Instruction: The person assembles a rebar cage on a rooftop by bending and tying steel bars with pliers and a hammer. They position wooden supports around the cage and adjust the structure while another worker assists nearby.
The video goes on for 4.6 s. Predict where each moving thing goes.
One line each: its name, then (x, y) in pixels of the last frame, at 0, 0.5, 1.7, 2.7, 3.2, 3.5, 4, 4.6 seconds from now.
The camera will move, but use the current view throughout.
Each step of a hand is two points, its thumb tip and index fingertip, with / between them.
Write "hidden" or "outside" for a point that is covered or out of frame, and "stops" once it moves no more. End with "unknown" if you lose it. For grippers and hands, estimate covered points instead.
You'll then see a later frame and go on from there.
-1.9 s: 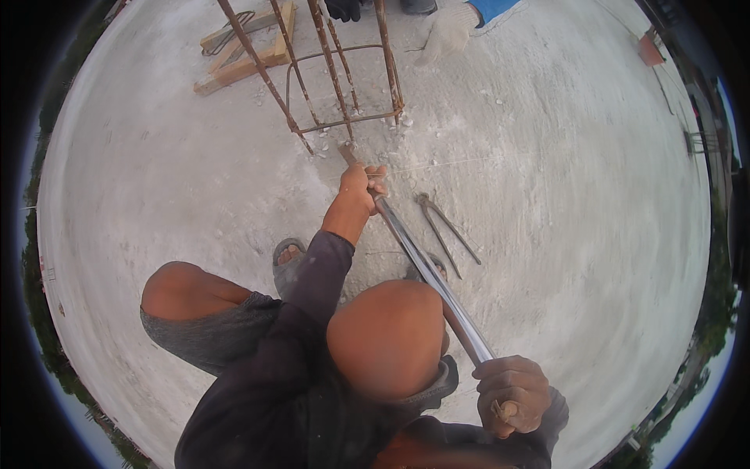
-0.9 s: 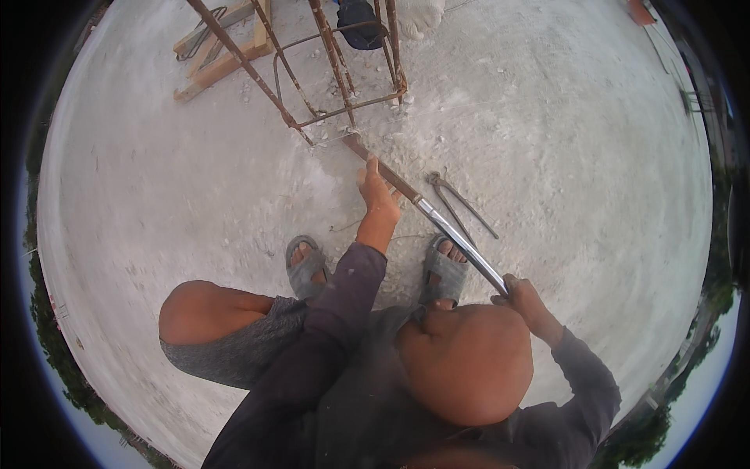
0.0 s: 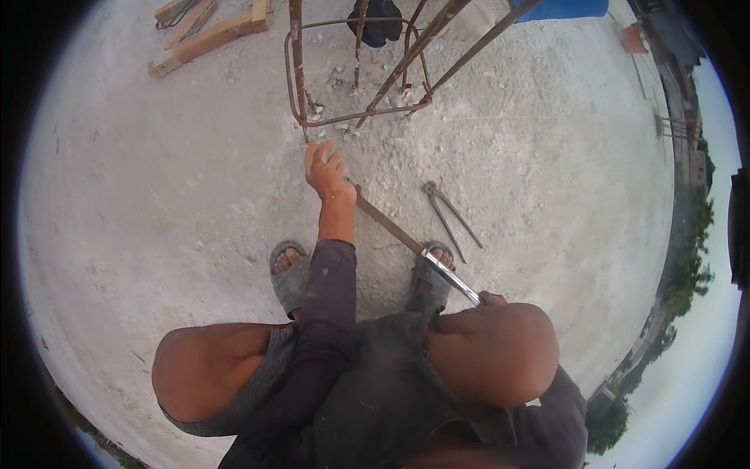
rebar bending bar with chrome handle: (423, 252) (419, 255) (440, 244) (424, 244) (399, 244) stops
U-shaped wooden frame: (211, 23) (211, 23) (214, 13) (74, 88) (87, 245) (153, 260) (209, 252) (246, 233)
left hand: (319, 150)/(316, 145) (322, 154)/(327, 153) (238, 39)/(234, 22) unknown
right hand: (474, 308)/(479, 301) (465, 304)/(467, 302) (487, 287)/(498, 287) (467, 290)/(477, 287) (467, 246)/(472, 239) (354, 163)/(353, 167) (241, 215)/(258, 181) (286, 240)/(291, 201)

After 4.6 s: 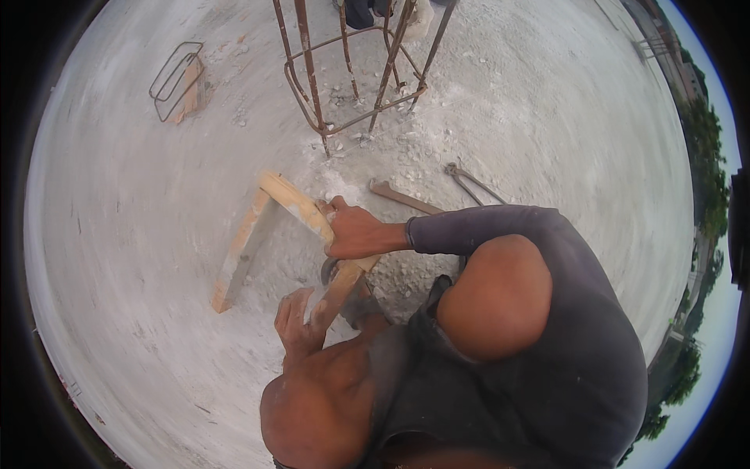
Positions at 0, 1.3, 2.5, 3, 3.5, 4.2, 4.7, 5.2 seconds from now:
U-shaped wooden frame: (293, 252) (390, 222) (491, 136) (418, 115) (372, 121) (362, 113) (367, 107) (361, 114)
left hand: (323, 301)/(307, 289) (284, 179)/(280, 177) (277, 173)/(273, 170) (279, 175)/(275, 172) (282, 175)/(278, 174) (332, 202)/(299, 176) (321, 195)/(302, 176) (327, 200)/(308, 183)
right hand: (333, 249)/(328, 213) (450, 228)/(455, 175) (545, 160)/(543, 151) (478, 115)/(474, 101) (433, 109)/(428, 90) (426, 100)/(437, 83) (469, 124)/(463, 126) (458, 109)/(448, 112)

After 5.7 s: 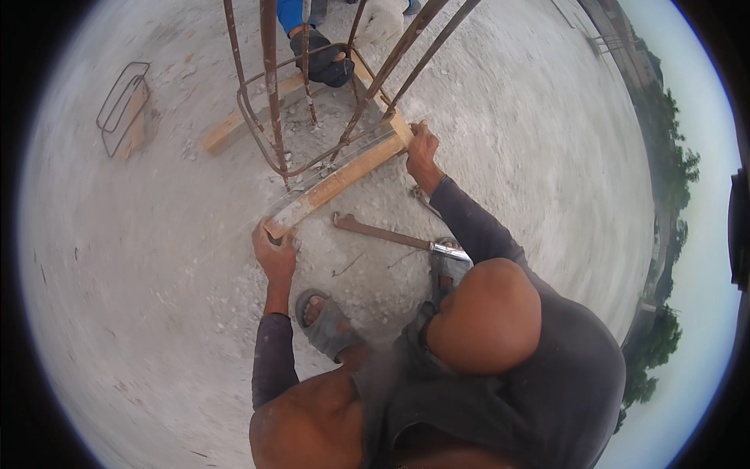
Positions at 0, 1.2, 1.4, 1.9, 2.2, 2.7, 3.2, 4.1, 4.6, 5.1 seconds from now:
short wooden plank: (134, 120) (134, 120) (134, 120) (134, 120) (134, 120) (134, 120) (134, 120) (141, 121) (207, 160) (230, 168)
left hand: (291, 232)/(269, 217) (262, 238)/(239, 224) (218, 188)/(190, 171) (228, 150)/(205, 143) (226, 148)/(207, 136) (231, 137)/(218, 123) (198, 161)/(192, 158) (156, 133)/(138, 131) (209, 199)/(202, 182) (249, 162)/(215, 152)
right hand: (422, 122)/(408, 128) (429, 123)/(407, 128) (427, 122)/(405, 128) (421, 117)/(407, 126) (423, 119)/(407, 123) (368, 197)/(367, 170) (415, 219)/(414, 205) (425, 234)/(424, 221) (406, 228)/(405, 219) (406, 228)/(405, 216)

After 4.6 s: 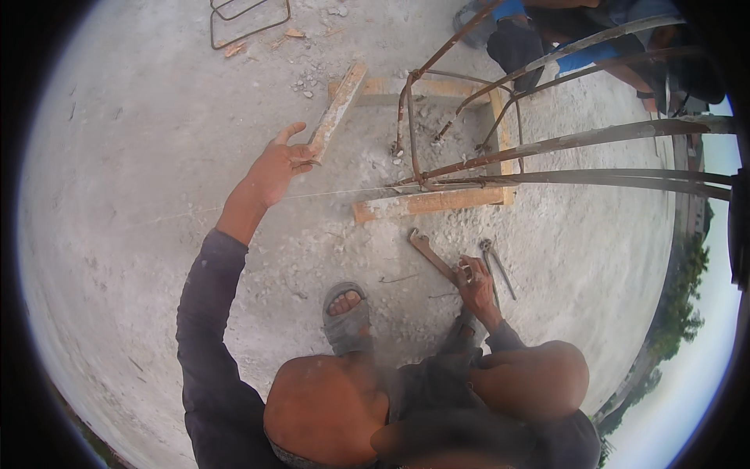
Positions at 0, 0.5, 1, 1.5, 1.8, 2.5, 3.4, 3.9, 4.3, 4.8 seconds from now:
short wooden plank: (335, 113) (343, 130) (341, 143) (348, 146) stops
left hand: (310, 149)/(305, 125) (360, 135)/(328, 103) (364, 138)/(331, 133) (359, 140)/(336, 147) (366, 145)/(339, 142) (334, 102)/(312, 114) (336, 101)/(313, 85) (362, 200)/(360, 209) (365, 198)/(364, 206) (366, 201)/(365, 205)
right hand: (460, 270)/(463, 261) (461, 270)/(464, 259) (452, 250)/(457, 236) (444, 243)/(447, 232) (440, 235)/(444, 222) (477, 223)/(491, 209) (508, 138)/(505, 126) (484, 120)/(485, 113) (487, 139)/(490, 127) (481, 134)/(484, 126)

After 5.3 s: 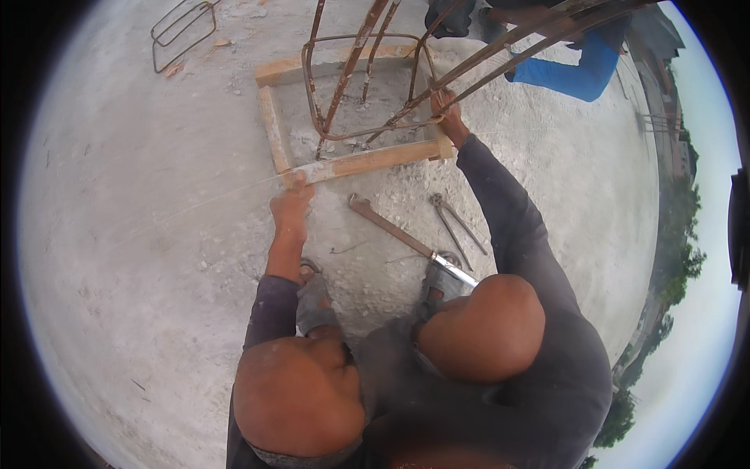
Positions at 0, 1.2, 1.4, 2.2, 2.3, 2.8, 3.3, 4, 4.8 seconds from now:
U-shaped wooden frame: (357, 111) (352, 114) (355, 114) (386, 130) (386, 129) (432, 124) (476, 136) (478, 132) (491, 135)
left hand: (304, 175)/(308, 187) (276, 173)/(277, 165) (289, 179)/(287, 173) (332, 192)/(329, 189) (332, 188)/(328, 185) (402, 192)/(395, 187) (396, 210)/(396, 189) (318, 171)/(318, 156) (162, 281)/(170, 283)
right hand: (423, 97)/(429, 83) (463, 138)/(446, 135) (460, 139)/(449, 136) (475, 148)/(469, 152) (462, 148)/(469, 146) (500, 150)/(514, 149) (535, 162)/(549, 167) (537, 157)/(549, 163) (495, 274)/(493, 265)

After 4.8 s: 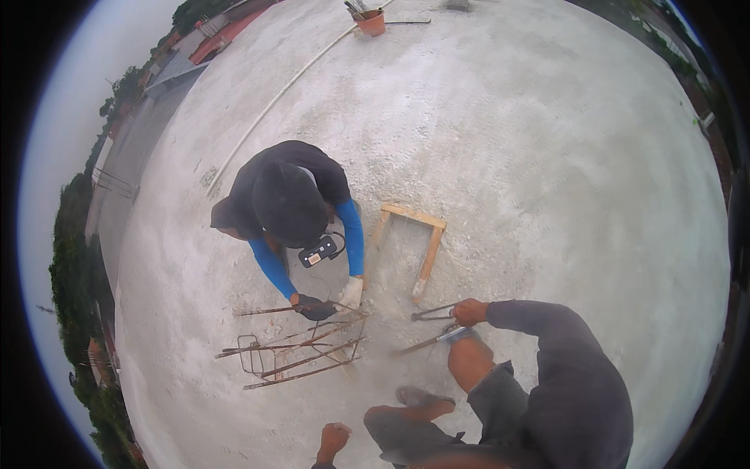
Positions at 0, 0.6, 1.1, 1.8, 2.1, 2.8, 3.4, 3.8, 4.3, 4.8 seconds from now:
left hand: (345, 433)/(349, 432) outside unknown
right hand: (460, 321)/(458, 316) (549, 277)/(550, 282) (348, 468)/(354, 464) outside outside outside unknown

